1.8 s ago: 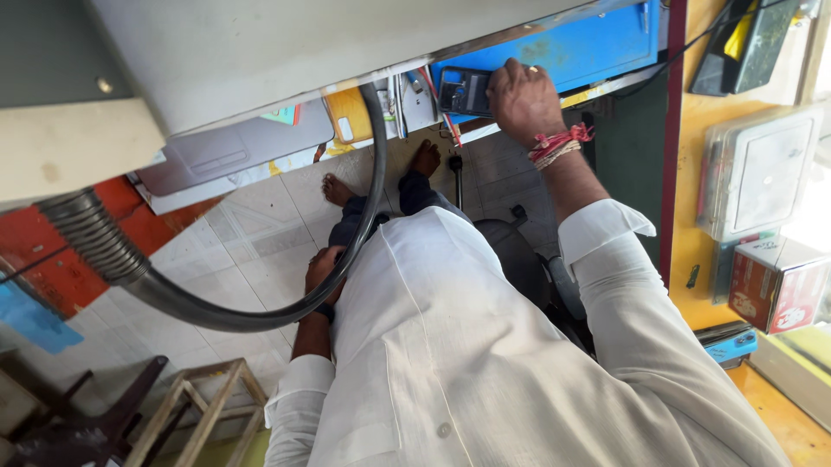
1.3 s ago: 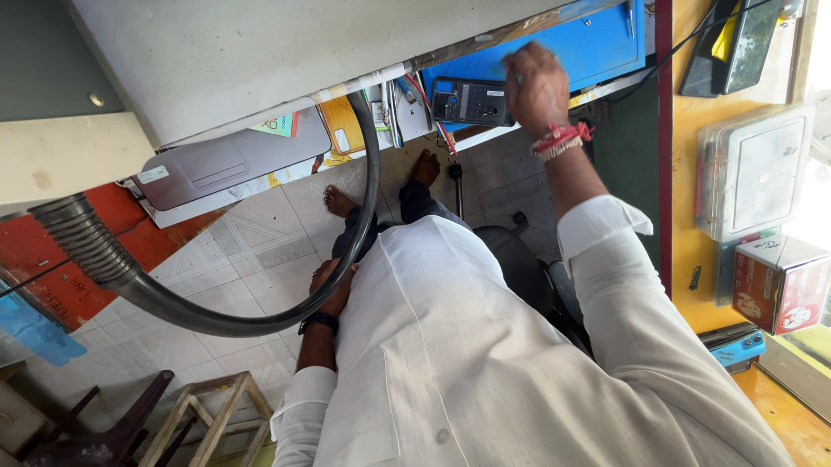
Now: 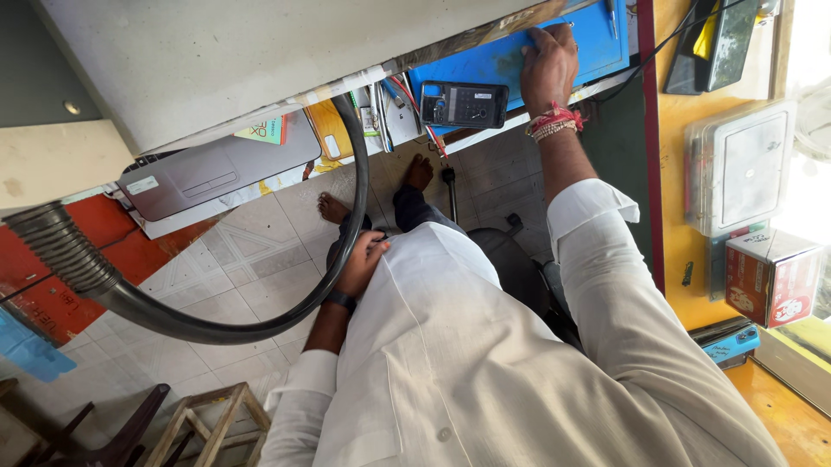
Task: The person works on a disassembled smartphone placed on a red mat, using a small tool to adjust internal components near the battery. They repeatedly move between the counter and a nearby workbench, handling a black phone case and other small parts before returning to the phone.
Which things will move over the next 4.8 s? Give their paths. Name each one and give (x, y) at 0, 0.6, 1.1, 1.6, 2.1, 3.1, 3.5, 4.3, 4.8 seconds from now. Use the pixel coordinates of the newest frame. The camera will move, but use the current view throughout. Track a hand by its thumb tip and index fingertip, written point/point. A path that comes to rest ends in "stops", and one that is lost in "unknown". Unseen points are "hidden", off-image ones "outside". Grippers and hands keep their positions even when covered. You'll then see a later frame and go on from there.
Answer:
left hand: (388, 243)/(383, 235) (419, 226)/(412, 219) (379, 246)/(371, 242) (374, 247)/(367, 242) (409, 219)/(402, 211) (453, 176)/(446, 161) (455, 166)/(447, 154) (426, 112)/(418, 118) (424, 107)/(422, 114)
right hand: (531, 49)/(532, 31) (524, 39)/(519, 37) (514, 52)/(501, 45) (519, 42)/(514, 15) (508, 45)/(512, 37) (513, 54)/(517, 34) (516, 39)/(518, 29) (497, 93)/(501, 93) (511, 41)/(516, 35)

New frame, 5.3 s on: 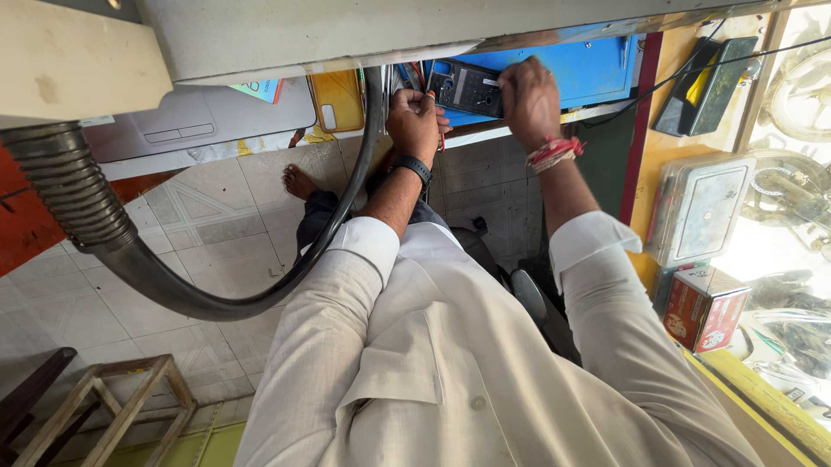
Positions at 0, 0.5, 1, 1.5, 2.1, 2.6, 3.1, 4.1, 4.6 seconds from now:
small blue screwdriver: (623, 49) (623, 49) (623, 49) (623, 49) (623, 49) (623, 49) (623, 49) (623, 49) (626, 24)
left hand: (431, 94)/(428, 97) (429, 96)/(426, 99) (425, 99)/(420, 104) (426, 96)/(419, 102) (391, 161)/(386, 163) (274, 229)/(272, 229) (275, 264)/(276, 269) (275, 267)/(272, 269) (268, 258)/(266, 260)
right hand: (508, 80)/(510, 78) (531, 55)/(534, 50) (525, 53)/(529, 54) (508, 87)/(506, 82) (526, 35)/(537, 32) (503, 38)/(514, 43) (507, 93)/(506, 90) (506, 85)/(510, 82) (612, 26)/(616, 23)

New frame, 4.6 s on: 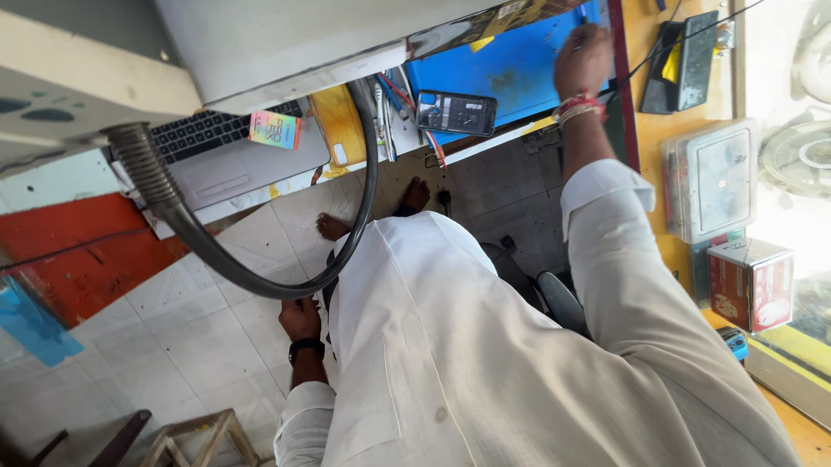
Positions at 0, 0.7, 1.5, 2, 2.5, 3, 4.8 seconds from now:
black phone back cover: (456, 114) (456, 114) (453, 106) (451, 125) (329, 287) (42, 408) hidden
left hand: (305, 284)/(303, 287) (310, 288)/(304, 290) (304, 293)/(299, 297) (295, 315)/(292, 318) (264, 347)/(261, 345) (203, 378)/(200, 370) outside
right hand: (577, 26)/(580, 23) (501, 98)/(518, 59) (470, 136)/(473, 87) (460, 152)/(475, 112) (342, 311)/(340, 273) (69, 444)/(18, 404) unknown

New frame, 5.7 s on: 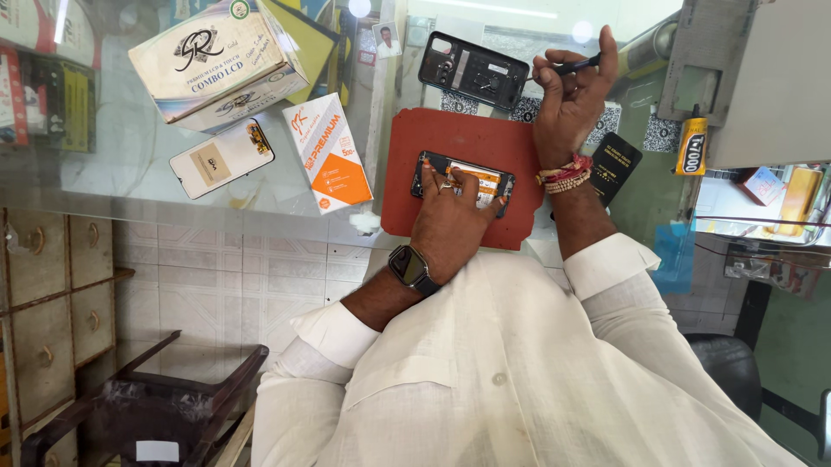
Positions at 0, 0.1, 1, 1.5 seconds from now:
small blue screwdriver: (571, 67) (572, 68) (569, 67) (579, 114)
right hand: (548, 66)/(610, 36) (548, 65)/(606, 34) (548, 63)/(597, 36) (553, 113)/(612, 88)

